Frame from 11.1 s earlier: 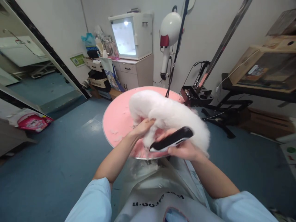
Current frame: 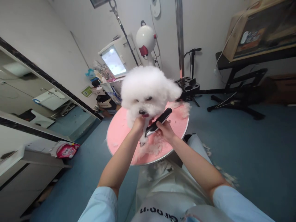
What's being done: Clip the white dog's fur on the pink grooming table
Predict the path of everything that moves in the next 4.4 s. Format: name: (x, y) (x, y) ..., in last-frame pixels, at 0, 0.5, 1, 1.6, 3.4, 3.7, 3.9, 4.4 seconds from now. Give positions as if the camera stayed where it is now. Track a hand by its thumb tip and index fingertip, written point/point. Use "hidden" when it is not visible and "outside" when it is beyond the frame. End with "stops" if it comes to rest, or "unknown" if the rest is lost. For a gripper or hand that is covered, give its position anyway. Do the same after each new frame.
black and white hair clipper: (159, 122) (159, 126) (160, 146) (173, 141) (140, 105) (145, 124) (145, 108) (151, 119)
fluffy white dog: (146, 99) (149, 97) (148, 100) (149, 101) (151, 96) (149, 97) stops
left hand: (151, 114)/(151, 114) (151, 110)/(153, 113) (150, 106)/(153, 111) (152, 105)/(157, 109) (160, 109)/(162, 112) unknown
right hand: (156, 121)/(157, 123) (151, 132)/(156, 126) (149, 143)/(153, 140) (173, 128)/(175, 133) (137, 117)/(139, 107) (143, 133)/(144, 123) (142, 122)/(144, 110) (148, 132)/(150, 121)

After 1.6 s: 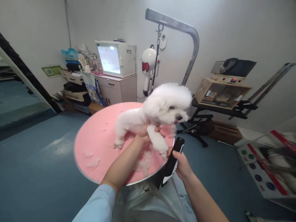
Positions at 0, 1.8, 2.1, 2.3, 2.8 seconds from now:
black and white hair clipper: (172, 162) (150, 119) (150, 139) (155, 123) (158, 136)
fluffy white dog: (150, 115) (157, 112) (154, 113) (152, 113) (152, 114)
left hand: (150, 119)/(158, 126) (162, 127)/(165, 130) unknown
right hand: (175, 149)/(173, 153) (145, 130)/(148, 120) (147, 149)/(148, 137) (149, 137)/(151, 124) (153, 148)/(156, 137)

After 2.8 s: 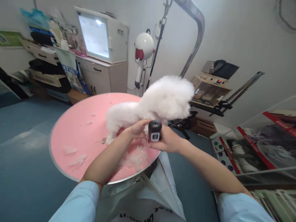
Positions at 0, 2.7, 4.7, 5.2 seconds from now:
black and white hair clipper: (155, 132) (159, 142) (149, 129) (117, 134)
fluffy white dog: (148, 108) hidden hidden (88, 144)
right hand: (149, 145)/(152, 133) (158, 143)/(157, 134) (143, 143)/(142, 138) (115, 152)/(116, 140)

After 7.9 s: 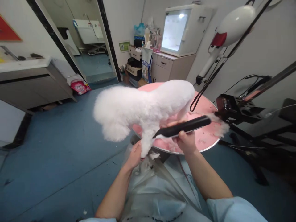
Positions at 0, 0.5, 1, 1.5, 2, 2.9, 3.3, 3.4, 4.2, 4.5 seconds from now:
black and white hair clipper: (182, 128) (182, 124) (171, 122) (168, 136) (172, 110) (180, 124) (181, 120) (170, 132) (170, 138) (164, 151)
fluffy white dog: (146, 108) (145, 106) (143, 103) (142, 107) (139, 106) (137, 105) (137, 107) (139, 106) (140, 107) (141, 110)
left hand: (142, 141)/(147, 145) (145, 146)/(144, 152) (147, 153)/(145, 159) (142, 150)/(139, 158) (141, 153)/(137, 160) (140, 150)/(137, 159) (139, 150)/(137, 158) (138, 150)/(137, 158) (132, 151)/(134, 162) (131, 152)/(137, 161)
right hand: (175, 132)/(176, 124) (179, 125)/(177, 121) (172, 121)/(169, 120) (173, 131)/(169, 126) (162, 113)/(166, 110) (174, 123)/(177, 117) (162, 120)/(169, 113) (160, 132)/(164, 124) (158, 136)/(166, 129) (154, 145)/(158, 140)

